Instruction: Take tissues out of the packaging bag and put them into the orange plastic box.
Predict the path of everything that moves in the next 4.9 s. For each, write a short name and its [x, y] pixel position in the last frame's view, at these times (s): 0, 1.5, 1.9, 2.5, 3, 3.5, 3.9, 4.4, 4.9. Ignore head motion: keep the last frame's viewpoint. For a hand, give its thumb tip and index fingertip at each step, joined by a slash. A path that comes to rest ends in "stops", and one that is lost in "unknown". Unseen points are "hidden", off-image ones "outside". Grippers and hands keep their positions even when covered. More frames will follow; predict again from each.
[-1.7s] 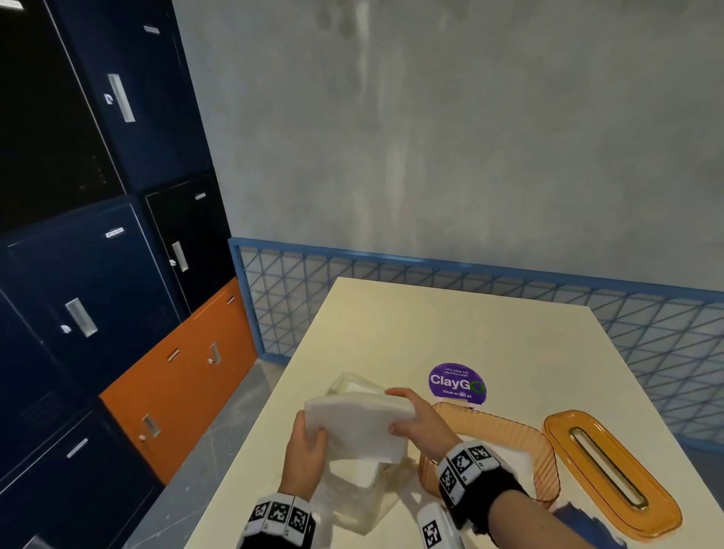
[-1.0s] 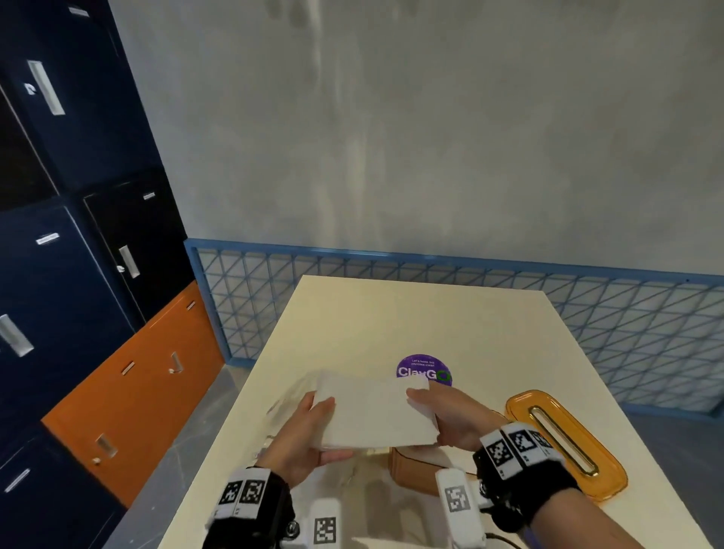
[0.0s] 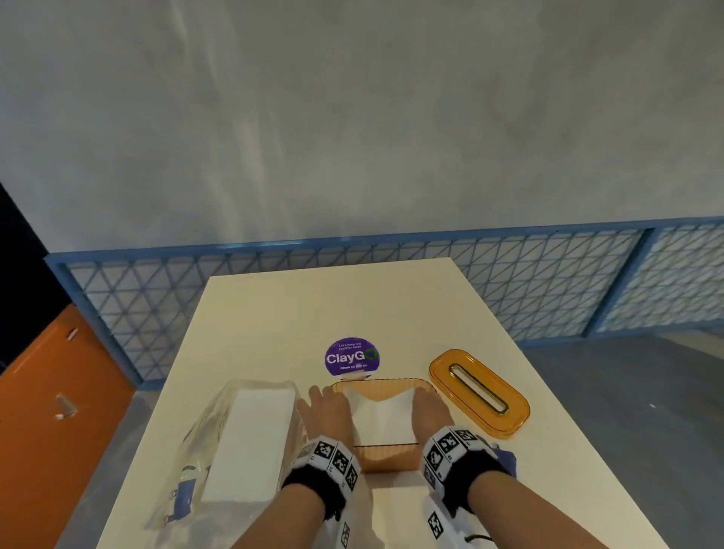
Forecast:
white tissue stack: [382, 417] [372, 442] [372, 442] [372, 442] [372, 442] [372, 442] [372, 442] hidden hidden
white tissue stack: [251, 444] [251, 444] [247, 437] [251, 432] [306, 375] [324, 386] [361, 390] [385, 418] [387, 431]
left hand: [334, 410]/[337, 398] [287, 431]/[262, 427] [272, 422]/[263, 426] [263, 431]/[263, 428] [289, 403]/[292, 385] [265, 395]/[277, 386] [311, 375]/[318, 375] [331, 405]/[339, 399] [351, 424]/[355, 402]
right hand: [419, 404]/[417, 390] [435, 403]/[427, 372] [439, 402]/[428, 370] [439, 401]/[426, 373] [328, 320]/[311, 364] [351, 358]/[338, 350] [392, 383]/[382, 377] [426, 398]/[425, 396] [412, 401]/[399, 388]

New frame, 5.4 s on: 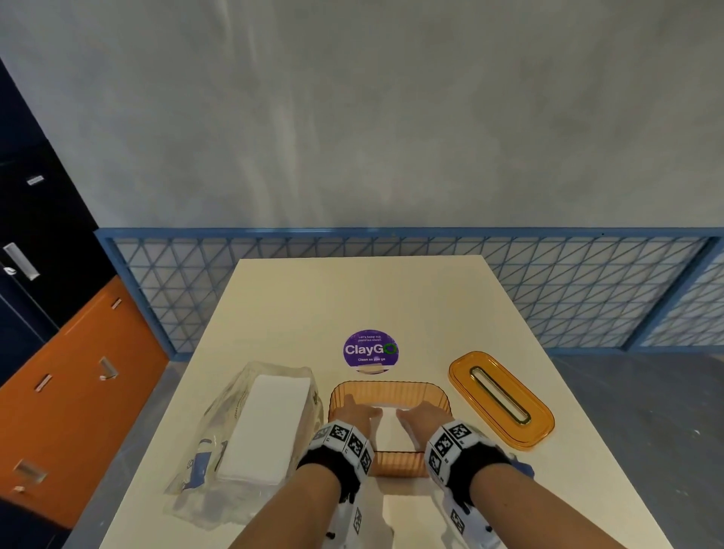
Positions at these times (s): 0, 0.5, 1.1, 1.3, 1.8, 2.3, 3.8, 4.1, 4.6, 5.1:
white tissue stack: [390, 429] [385, 443] stops
white tissue stack: [266, 428] [266, 428] [263, 425] [264, 424] [273, 389] [341, 389] [368, 359] [374, 385] [390, 406] [396, 410]
left hand: [367, 430]/[377, 407] [294, 393]/[286, 382] [283, 414]/[275, 412] [284, 416]/[277, 410] [264, 399]/[266, 391] [334, 415]/[355, 382] [334, 358]/[335, 353] [335, 369]/[332, 349] [352, 409]/[348, 393] [351, 406]/[348, 380]
right hand: [414, 430]/[410, 418] [439, 383]/[436, 360] [452, 407]/[436, 369] [452, 407]/[436, 369] [436, 391]/[430, 366] [363, 337]/[359, 352] [401, 346]/[393, 337] [418, 378]/[414, 363] [425, 406]/[425, 386] [433, 397]/[428, 380]

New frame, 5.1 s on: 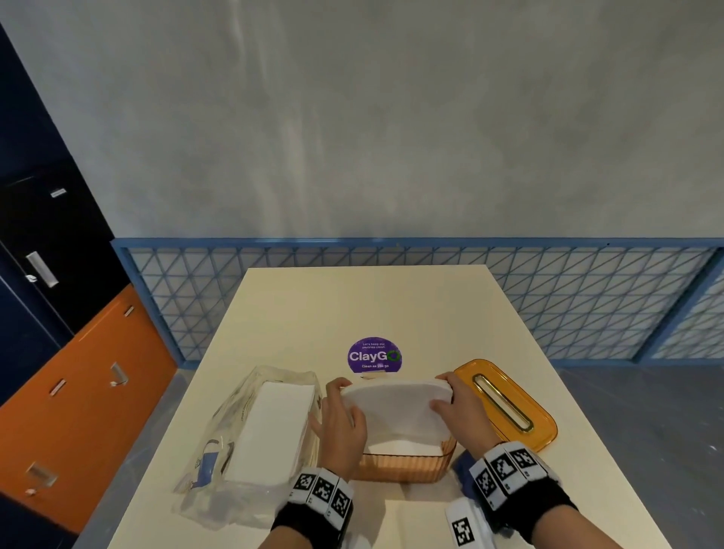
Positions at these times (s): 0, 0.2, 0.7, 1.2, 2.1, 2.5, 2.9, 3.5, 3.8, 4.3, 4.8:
white tissue stack: [397, 412] [398, 418] [398, 426] [391, 429] [395, 437] stops
white tissue stack: [271, 431] [271, 431] [271, 431] [271, 431] [269, 419] [273, 414] [273, 419] [272, 406] [302, 356] [369, 365] [394, 374]
left hand: [353, 409]/[351, 384] [352, 405]/[347, 373] [349, 410]/[357, 370] [360, 433]/[375, 413] [296, 420]/[280, 416] [290, 420]/[278, 409] [296, 418]/[283, 417] [277, 424]/[271, 415] [275, 386]/[282, 370] [333, 390]/[303, 360] [348, 378]/[349, 359]
right hand: [435, 401]/[430, 385] [432, 410]/[430, 391] [434, 414]/[425, 377] [408, 419]/[413, 432] [452, 406]/[436, 374] [455, 411]/[440, 373] [457, 413]/[440, 376] [452, 407]/[442, 376] [373, 343]/[362, 368] [388, 348]/[380, 341] [425, 365]/[418, 352]

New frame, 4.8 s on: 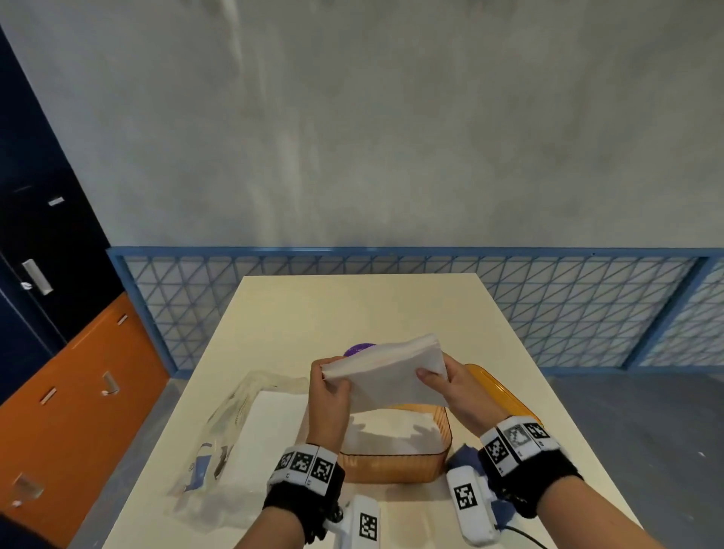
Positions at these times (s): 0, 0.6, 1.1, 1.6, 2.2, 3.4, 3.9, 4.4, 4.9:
white tissue stack: [385, 375] [392, 416] [391, 424] [389, 431] stops
white tissue stack: [267, 438] [267, 438] [267, 438] [267, 438] [267, 438] [269, 401] [356, 391] [394, 372] [391, 379]
left hand: [341, 380]/[342, 361] [357, 415]/[353, 398] [340, 412]/[342, 383] [365, 442]/[380, 413] [332, 387]/[338, 369] [272, 407]/[268, 398] [341, 369]/[349, 365] [370, 390]/[367, 349] [358, 376]/[345, 375]
right hand: [414, 367]/[409, 355] [421, 415]/[420, 395] [427, 415]/[428, 389] [399, 425]/[401, 415] [420, 405]/[408, 388] [433, 412]/[432, 379] [372, 365]/[368, 353] [431, 342]/[426, 333] [414, 380]/[403, 374]

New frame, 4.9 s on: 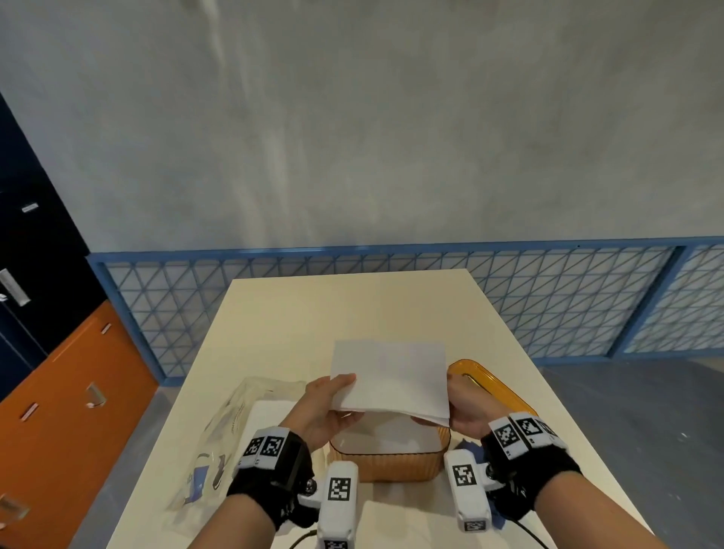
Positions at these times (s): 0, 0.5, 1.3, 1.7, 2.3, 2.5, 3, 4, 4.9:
white tissue stack: [390, 379] [389, 393] [391, 420] [389, 425] [389, 437] stops
white tissue stack: [266, 421] [266, 421] [266, 421] [266, 421] [266, 421] [266, 421] [277, 430] [300, 400] [391, 412]
left hand: [357, 377]/[343, 377] [353, 384]/[347, 364] [335, 412]/[343, 399] [350, 440]/[372, 418] [351, 412]/[357, 390] [285, 431]/[273, 412] [283, 451]/[271, 436] [281, 360]/[283, 379] [350, 403]/[343, 385]
right hand: [413, 379]/[402, 374] [422, 386]/[421, 363] [427, 416]/[429, 393] [416, 431]/[408, 410] [419, 411]/[408, 398] [440, 401]/[437, 379] [444, 418]/[441, 386] [379, 371]/[391, 328] [413, 412]/[415, 393]

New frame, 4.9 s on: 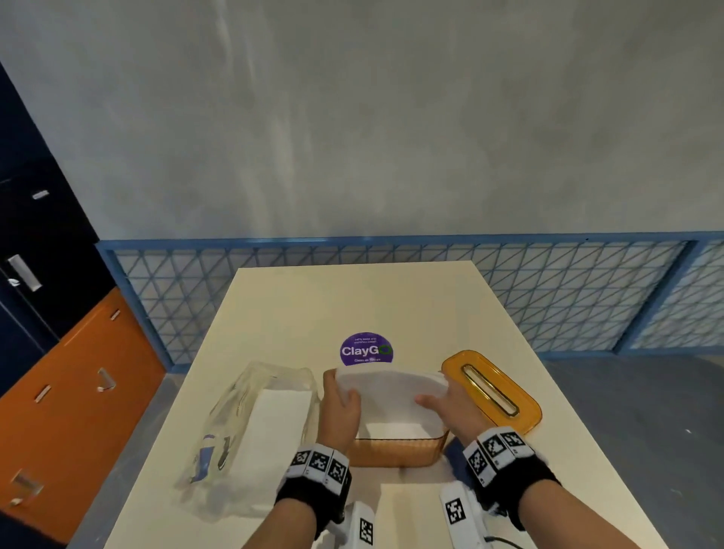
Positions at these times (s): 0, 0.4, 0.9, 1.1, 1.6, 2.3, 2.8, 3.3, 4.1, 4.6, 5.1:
white tissue stack: [391, 396] [389, 396] [388, 407] [390, 410] [387, 414] [379, 415] [379, 415] [379, 415] [379, 415] [379, 415] hidden
white tissue stack: [270, 436] [270, 436] [270, 436] [270, 436] [270, 436] [270, 436] [271, 420] [273, 414] [357, 364] [378, 392] [379, 393]
left hand: [352, 389]/[345, 371] [347, 379]/[346, 376] [344, 397]/[346, 368] [352, 408]/[369, 378] [349, 430]/[380, 393] [293, 428]/[274, 418] [289, 430]/[282, 424] [270, 415]/[269, 412] [334, 373]/[334, 358] [342, 384]/[345, 375] [335, 379]/[326, 358]
right hand: [414, 399]/[417, 381] [419, 391]/[419, 377] [428, 402]/[430, 380] [419, 401]/[405, 373] [403, 410]/[410, 395] [444, 393]/[433, 374] [442, 396]/[429, 368] [439, 395]/[427, 366] [388, 349]/[386, 343] [407, 399]/[408, 382] [414, 391]/[416, 380]

